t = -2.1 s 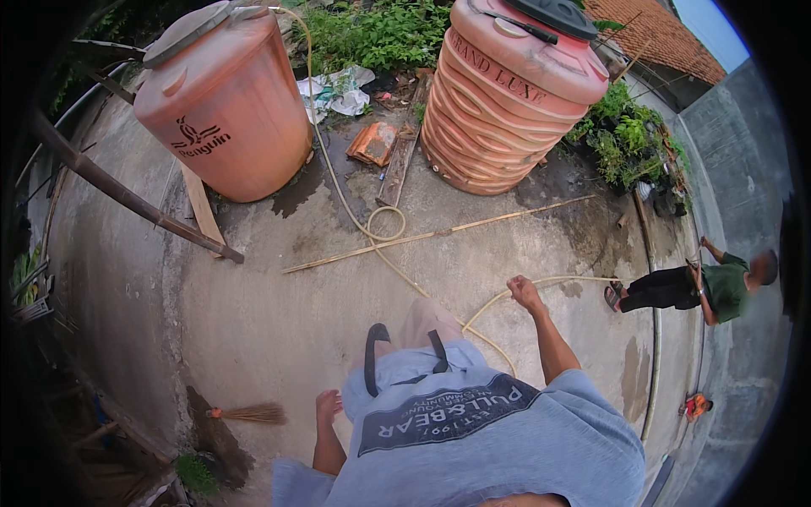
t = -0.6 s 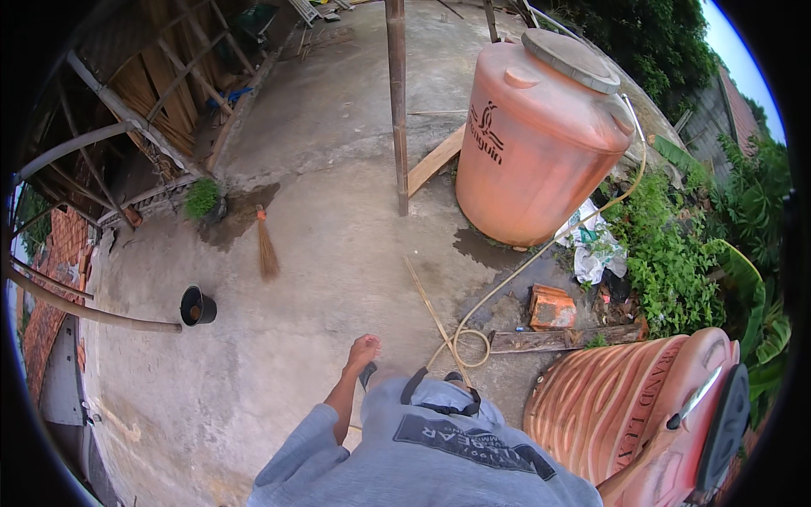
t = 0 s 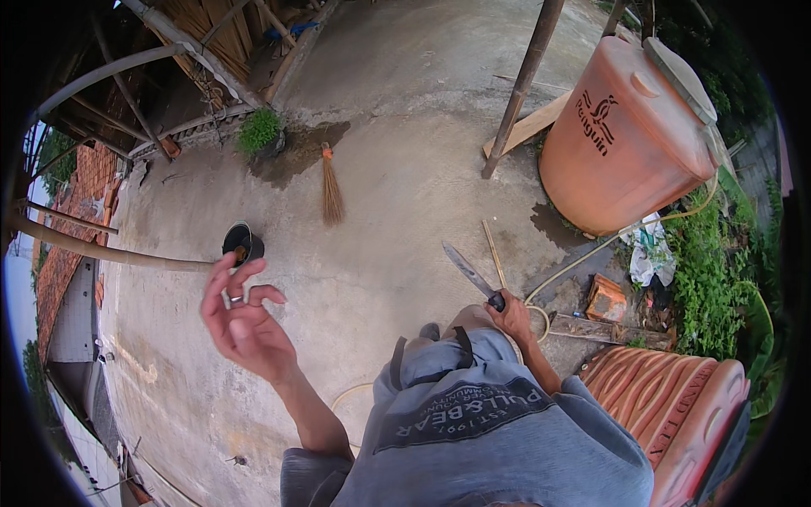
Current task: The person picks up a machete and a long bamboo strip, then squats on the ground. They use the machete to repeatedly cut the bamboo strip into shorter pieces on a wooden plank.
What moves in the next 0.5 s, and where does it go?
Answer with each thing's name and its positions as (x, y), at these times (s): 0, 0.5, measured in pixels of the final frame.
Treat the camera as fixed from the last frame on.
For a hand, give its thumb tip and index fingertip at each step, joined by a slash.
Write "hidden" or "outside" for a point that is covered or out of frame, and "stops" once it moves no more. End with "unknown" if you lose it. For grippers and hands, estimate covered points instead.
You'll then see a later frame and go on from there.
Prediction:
machete with black handle: (476, 279) (494, 250)
right hand: (489, 306)/(500, 301) (482, 267)/(489, 276)

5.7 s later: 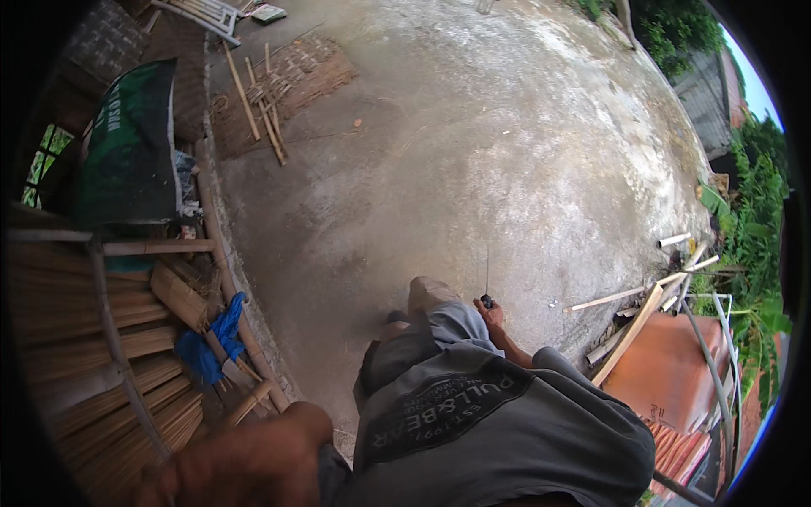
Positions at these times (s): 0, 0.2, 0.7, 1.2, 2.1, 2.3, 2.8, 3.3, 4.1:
machete with black handle: (487, 284) (487, 275) (466, 204) (430, 174) (358, 155) (359, 153) (359, 145) (346, 144) (387, 143)
long bamboo strip: (241, 91) (241, 91) (241, 91) (241, 91) (241, 91) (241, 91) (242, 73) (236, 74) (252, 123)
right hand: (485, 301)/(492, 307) (476, 292)/(486, 298) (457, 214)/(466, 222) (424, 183)/(436, 190) (348, 160)/(353, 165) (348, 160)/(354, 164) (350, 154)/(353, 154) (337, 150)/(343, 155) (378, 155)/(387, 158)

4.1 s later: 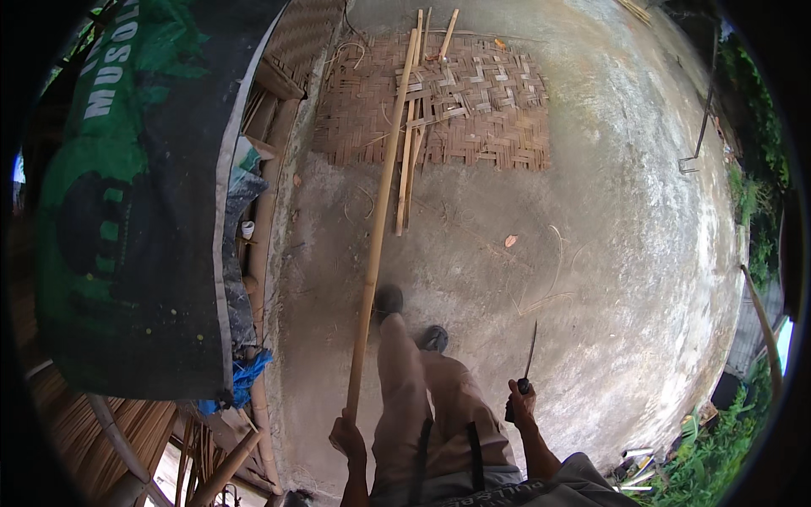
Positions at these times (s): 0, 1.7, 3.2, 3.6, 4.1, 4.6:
machete with black handle: (527, 368) (538, 415) (638, 412) (622, 450) (627, 470) (663, 441)
long bamboo strip: (379, 222) (552, 440) (669, 409) (662, 412) (666, 434) (661, 448)
left hand: (342, 410)/(350, 425) (386, 464)/(373, 461) (660, 401)/(647, 402) (646, 403)/(640, 407) (652, 436)/(648, 427) (659, 448)/(653, 446)
right hand: (509, 379)/(514, 387) (528, 410)/(521, 412) (646, 412)/(635, 411) (625, 447)/(619, 447) (626, 472)/(621, 473) (655, 462)/(650, 456)

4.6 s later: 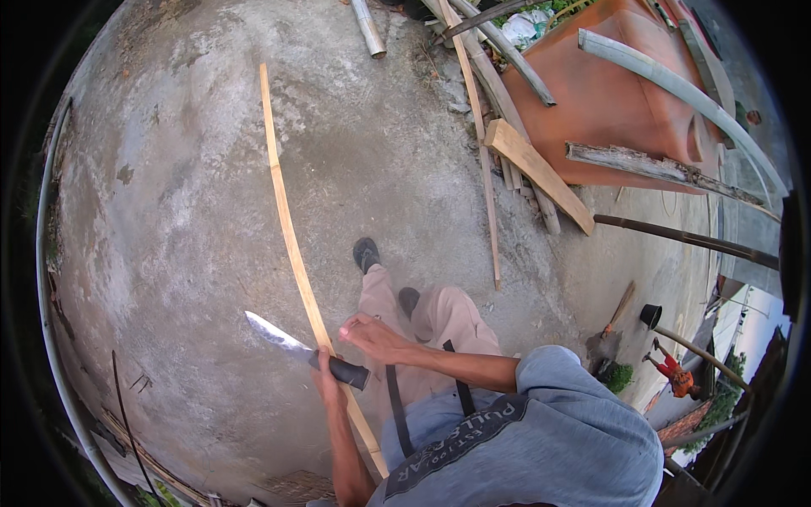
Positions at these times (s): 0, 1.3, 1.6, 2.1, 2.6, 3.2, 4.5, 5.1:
machete with black handle: (304, 351) (296, 327) (260, 323) (204, 318) (182, 288) (143, 271) (73, 165) (65, 186)
long bamboo strip: (308, 298) (287, 229) (253, 221) (201, 223) (183, 209) (135, 189) (83, 118) (73, 135)
wooden plank: (541, 172) (569, 248) (574, 263) (509, 266) (483, 205) (378, 99) outside hidden
left hand: (321, 350)/(331, 350) (323, 325)/(327, 331) (285, 320)/(291, 326) (223, 315)/(231, 320) (197, 290)/(205, 298) (154, 263)/(165, 273) (80, 158)/(84, 163) (70, 175)/(75, 181)
right hand: (348, 330)/(348, 331) (574, 255)/(562, 250) (584, 271)/(574, 261) (499, 279)/(481, 271) (491, 206)/(470, 194) (370, 75)/(358, 83) outside unknown

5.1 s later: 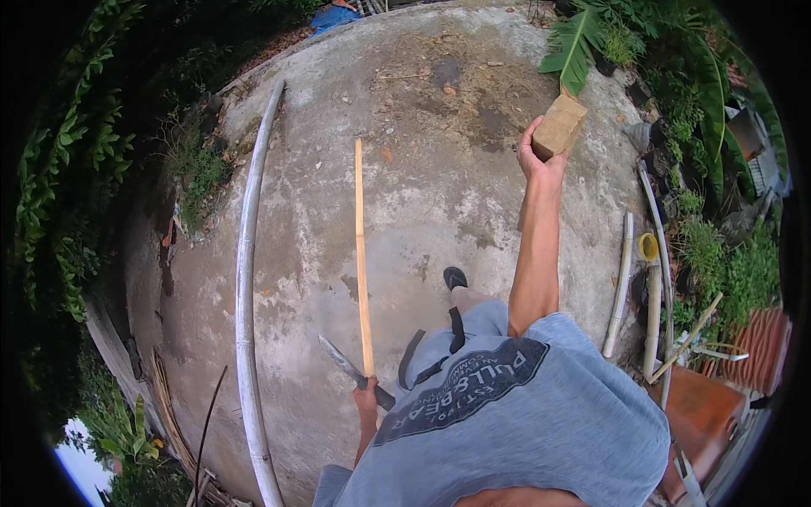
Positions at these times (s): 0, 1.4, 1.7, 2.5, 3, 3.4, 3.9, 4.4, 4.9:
machete with black handle: (354, 371) (390, 376) (373, 345) (393, 301) (413, 291) (411, 256) (423, 226) (424, 230) (417, 255)
long bamboo strip: (362, 292) (405, 325) (387, 317) (403, 278) (416, 269) (404, 291) (403, 293) (402, 291) (400, 300)
wooden plank: (558, 129) (434, 253) (413, 239) (394, 222) stops
left hand: (374, 376)/(377, 382) (407, 376)/(409, 383) (390, 348)/(390, 356) (405, 303)/(407, 310) (409, 293)/(422, 294) (405, 329)/(397, 326) (408, 304)/(397, 299) (403, 308)/(397, 302) (401, 331)/(395, 326)
right hand: (566, 143)/(551, 126) (408, 310)/(403, 321) (381, 291)/(382, 301) (402, 285)/(414, 289) (418, 304)/(419, 294) (426, 270)/(425, 259) (433, 239)/(441, 234) (430, 248)/(438, 245) (430, 246)/(437, 240)

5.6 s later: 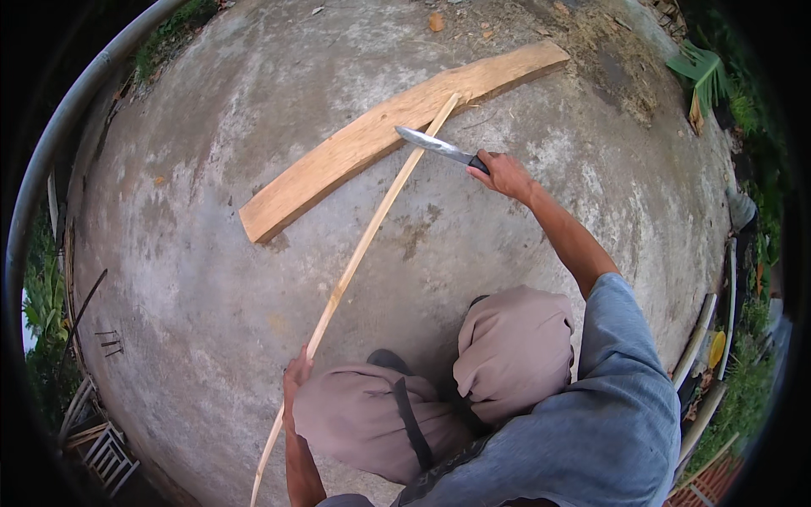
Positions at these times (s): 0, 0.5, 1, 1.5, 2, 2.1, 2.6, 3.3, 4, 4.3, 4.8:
machete with black handle: (446, 150) (459, 82) (371, 94) (423, 159) (476, 174) (478, 175) (490, 165) (495, 168) (479, 169) (475, 168) (485, 160)
long bamboo strip: (341, 285) (313, 255) (336, 275) (367, 268) (372, 292) (368, 297) (378, 301) (365, 318) (364, 329) (362, 331) (332, 324)
wooden plank: (399, 122) (399, 122) (383, 131) (418, 174) (407, 188) stops
left hand: (309, 363)/(302, 345) (294, 368)/(282, 351) (318, 376)/(303, 361) (342, 354)/(331, 340) (355, 339)/(352, 334) (362, 314)/(363, 323) (383, 306)/(379, 324) (352, 344)/(351, 359) (343, 345)/(323, 332) (366, 333)/(359, 334) (333, 334)/(324, 338)
right hand: (475, 153)/(492, 157) (457, 110)/(470, 100) (395, 110)/(400, 94) (454, 183)/(465, 168) (492, 209)/(510, 202) (479, 209)/(498, 206) (485, 193)/(502, 201) (501, 186)/(515, 195) (488, 203)/(505, 195) (486, 198)/(500, 194) (489, 187)/(497, 187)

